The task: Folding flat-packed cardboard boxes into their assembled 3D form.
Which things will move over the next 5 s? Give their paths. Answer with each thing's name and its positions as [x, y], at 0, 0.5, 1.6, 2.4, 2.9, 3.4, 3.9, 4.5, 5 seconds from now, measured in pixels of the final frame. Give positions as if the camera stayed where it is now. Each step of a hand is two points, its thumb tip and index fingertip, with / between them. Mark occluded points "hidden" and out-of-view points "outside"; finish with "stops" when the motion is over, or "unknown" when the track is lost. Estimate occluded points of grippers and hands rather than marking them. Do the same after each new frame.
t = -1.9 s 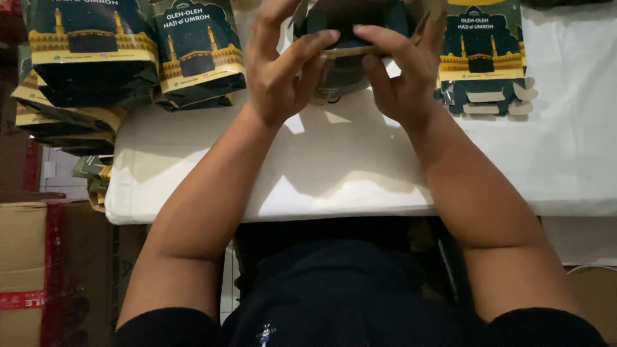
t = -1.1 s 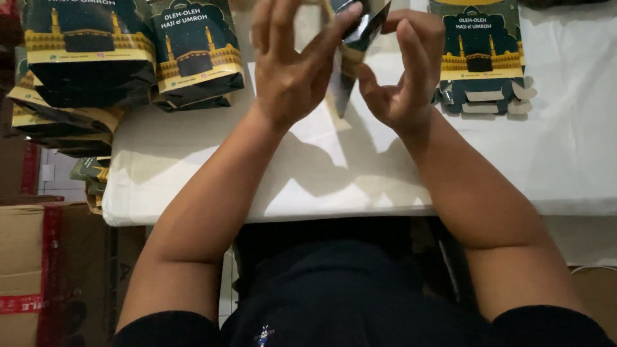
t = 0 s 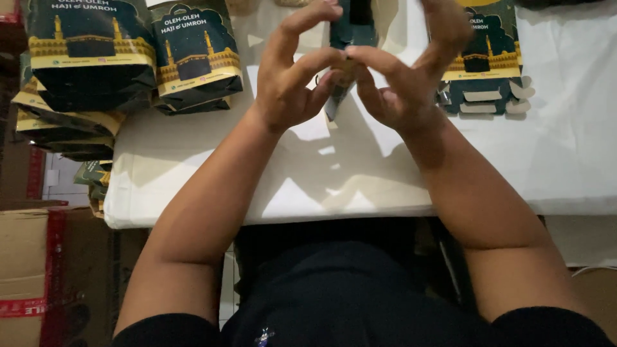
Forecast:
left hand: [336, 75]/[343, 55] [328, 68]/[324, 27] [359, 97]/[355, 59] [351, 88]/[334, 63] [330, 52]/[306, 14] [331, 57]/[328, 35] [348, 64]/[338, 38] [328, 59]/[348, 36] [337, 64]/[342, 49]
right hand: [358, 59]/[356, 45] [356, 76]/[361, 45] [373, 68]/[375, 51] [356, 74]/[367, 59] [360, 94]/[367, 36] [358, 49]/[370, 26] [354, 47]/[365, 47] [375, 44]/[363, 7] [357, 47]/[352, 34]

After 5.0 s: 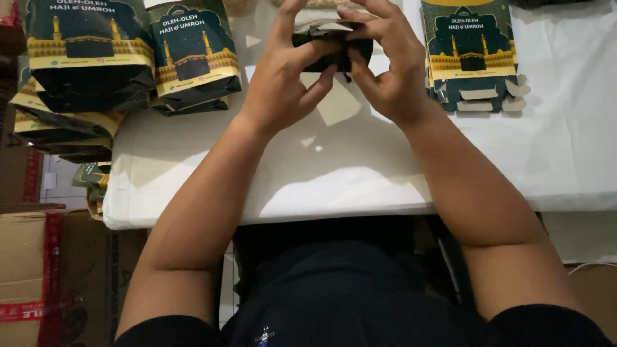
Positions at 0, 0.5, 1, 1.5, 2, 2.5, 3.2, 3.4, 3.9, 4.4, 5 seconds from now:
left hand: [333, 63]/[339, 47] [338, 62]/[332, 54] [314, 37]/[298, 7] [304, 34]/outside [360, 115]/[348, 24] [338, 97]/[333, 52] [342, 92]/[329, 47] [352, 88]/[328, 30] [325, 65]/[307, 10] [335, 71]/[316, 15] [325, 48]/[302, 7]
right hand: [353, 45]/[349, 32] [343, 56]/[343, 26] [363, 42]/[380, 5] [347, 61]/[382, 10] [373, 88]/[362, 35] [350, 60]/[359, 30] [350, 66]/[361, 27] [336, 102]/[377, 4] [347, 66]/[368, 14] [341, 69]/[359, 19] [354, 54]/outside

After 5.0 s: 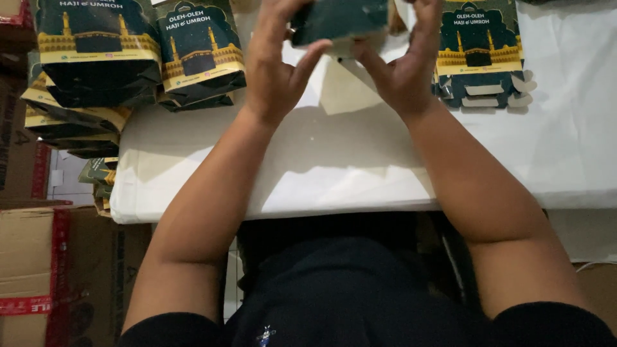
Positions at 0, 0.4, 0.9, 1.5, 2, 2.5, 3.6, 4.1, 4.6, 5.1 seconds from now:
left hand: [329, 43]/[307, 3] [274, 18]/outside [343, 64]/outside [330, 62]/[312, 4] [338, 70]/[323, 5] [302, 41]/outside [327, 37]/[312, 28] [321, 29]/[311, 22] [326, 35]/[310, 23] [328, 36]/[331, 17]
right hand: [359, 50]/outside [385, 18]/outside [369, 42]/outside [429, 10]/[418, 0] [390, 65]/[359, 18] [361, 38]/[364, 20] [351, 36]/[359, 12] [358, 26]/[374, 7] [361, 39]/[382, 24] [340, 42]/[338, 5]

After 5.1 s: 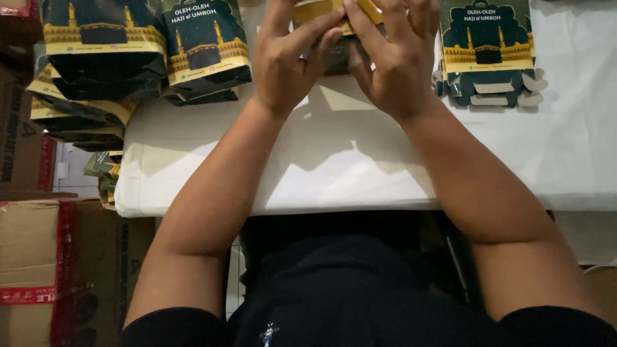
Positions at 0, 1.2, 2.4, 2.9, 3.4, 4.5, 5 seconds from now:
left hand: [337, 30]/[340, 11] [322, 36]/outside unknown
right hand: [349, 37]/outside [376, 17]/outside [387, 15]/[359, 30] [382, 17]/[356, 34] [368, 32]/[355, 43] [466, 28]/[490, 24] unknown

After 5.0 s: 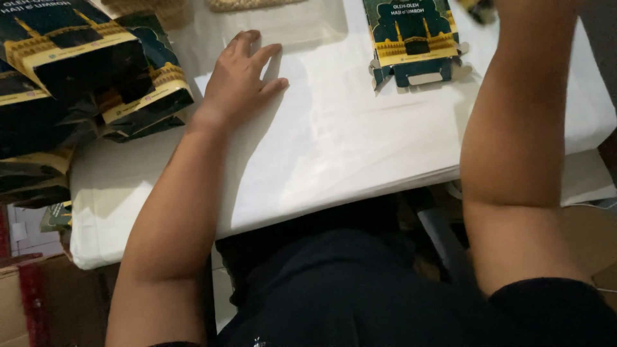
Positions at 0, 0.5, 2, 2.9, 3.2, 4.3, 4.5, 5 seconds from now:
left hand: [282, 82]/[278, 50] [204, 26]/[246, 26] [281, 79]/[219, 4] [285, 75]/[216, 46] [275, 74]/[271, 41] [253, 45]/[260, 30] [251, 42]/[256, 27] [271, 38]/[280, 11]

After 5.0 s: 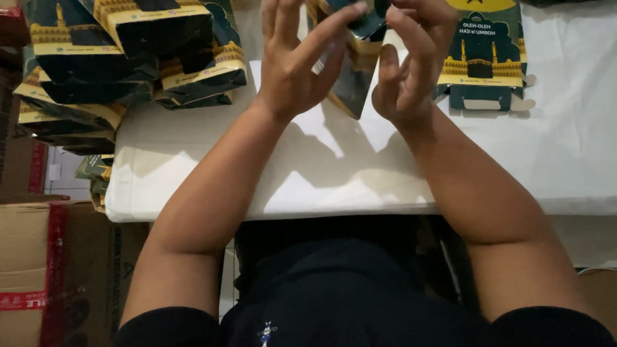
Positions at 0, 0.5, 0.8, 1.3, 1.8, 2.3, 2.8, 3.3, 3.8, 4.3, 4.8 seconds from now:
left hand: [338, 34]/[355, 8] [352, 66]/[358, 32] [335, 57]/[361, 11] [336, 39]/[336, 30] [340, 58]/[337, 27] [339, 74]/[338, 40] [335, 72]/[339, 39] [316, 32]/outside [352, 85]/[364, 47] [352, 74]/[344, 62] [349, 69]/[337, 54]
right hand: [386, 51]/[392, 20] [369, 58]/[391, 32] [351, 63]/[368, 41] [344, 56]/[352, 39] [342, 75]/[348, 44] [342, 76]/[349, 53] [343, 82]/[369, 41] [392, 19]/outside [375, 70]/[375, 43] [361, 66]/[363, 53] [361, 63]/[362, 49]

